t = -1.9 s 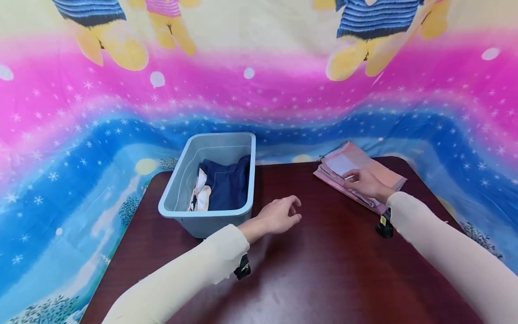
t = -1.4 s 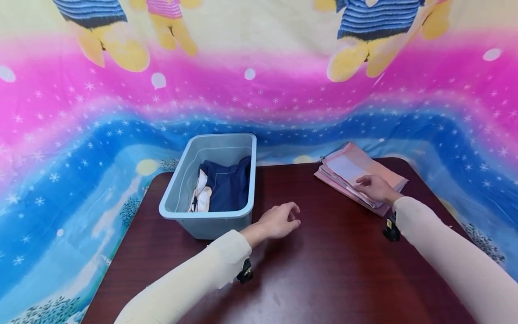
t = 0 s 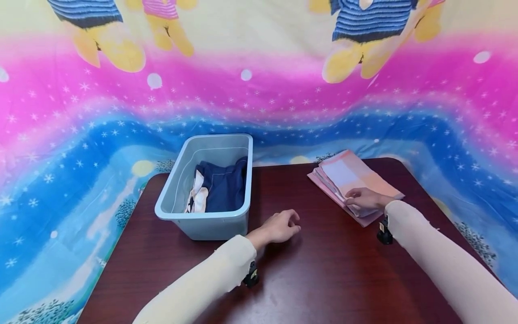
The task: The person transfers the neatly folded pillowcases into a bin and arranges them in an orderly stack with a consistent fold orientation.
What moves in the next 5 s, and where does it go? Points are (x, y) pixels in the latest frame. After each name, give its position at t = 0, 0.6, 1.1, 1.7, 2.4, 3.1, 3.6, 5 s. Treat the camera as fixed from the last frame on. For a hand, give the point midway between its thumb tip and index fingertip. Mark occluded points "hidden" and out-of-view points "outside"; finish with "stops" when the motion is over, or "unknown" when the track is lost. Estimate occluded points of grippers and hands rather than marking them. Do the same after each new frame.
stack of folded pink plaid pillowcases: (354, 185) (347, 191) (344, 195) (336, 201) (337, 205) (334, 207) (329, 209) (325, 217)
left hand: (303, 225) (302, 226) (300, 225) (299, 224) (298, 224) (296, 224) (296, 215) (304, 216)
right hand: (349, 200) (342, 207) (339, 210) (328, 217) (344, 189) (355, 197) (348, 204) (344, 210)

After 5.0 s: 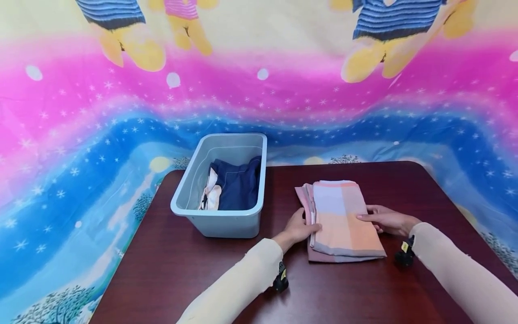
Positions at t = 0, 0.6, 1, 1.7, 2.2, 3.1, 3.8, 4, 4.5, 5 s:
stack of folded pink plaid pillowcases: (339, 221) (340, 221) (340, 221) (337, 221) (337, 216) (338, 197) (323, 185) (316, 182) (296, 177) (275, 172)
left hand: (318, 218) (316, 216) (315, 217) (309, 217) (308, 213) (306, 191) (291, 175) (283, 172) (264, 167) (245, 161)
right hand: (360, 214) (360, 215) (360, 213) (358, 212) (359, 206) (362, 183) (349, 171) (342, 169) (323, 163) (303, 161)

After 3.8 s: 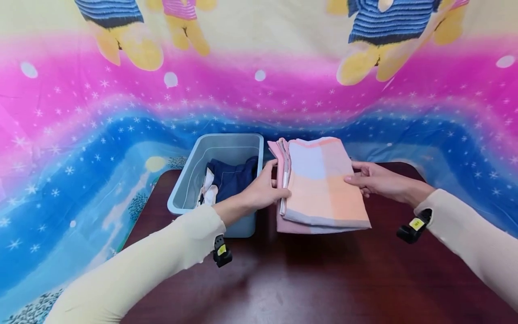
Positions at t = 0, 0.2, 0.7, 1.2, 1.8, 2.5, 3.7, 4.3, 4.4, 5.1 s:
stack of folded pink plaid pillowcases: (319, 184) (312, 182) (292, 177) (272, 172) (250, 169) (233, 165) (222, 161) (220, 162) (220, 162) (218, 170)
left hand: (288, 175) (280, 172) (261, 166) (242, 161) (223, 160) (209, 155) (200, 149) (198, 151) (198, 152) (198, 160)
right hand: (344, 171) (337, 170) (319, 164) (299, 161) (279, 159) (262, 155) (251, 154) (249, 154) (248, 155) (245, 160)

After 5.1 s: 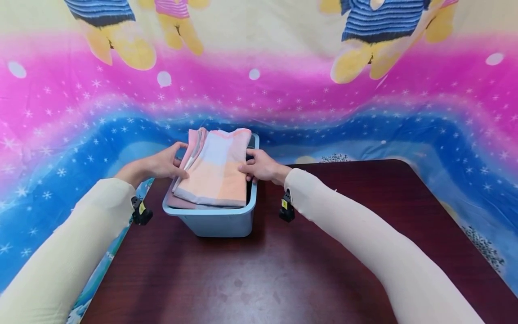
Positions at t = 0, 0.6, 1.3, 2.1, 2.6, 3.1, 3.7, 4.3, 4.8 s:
left hand: (193, 160) (194, 164) (196, 167) (196, 170) (198, 171) (198, 173) (199, 175) stops

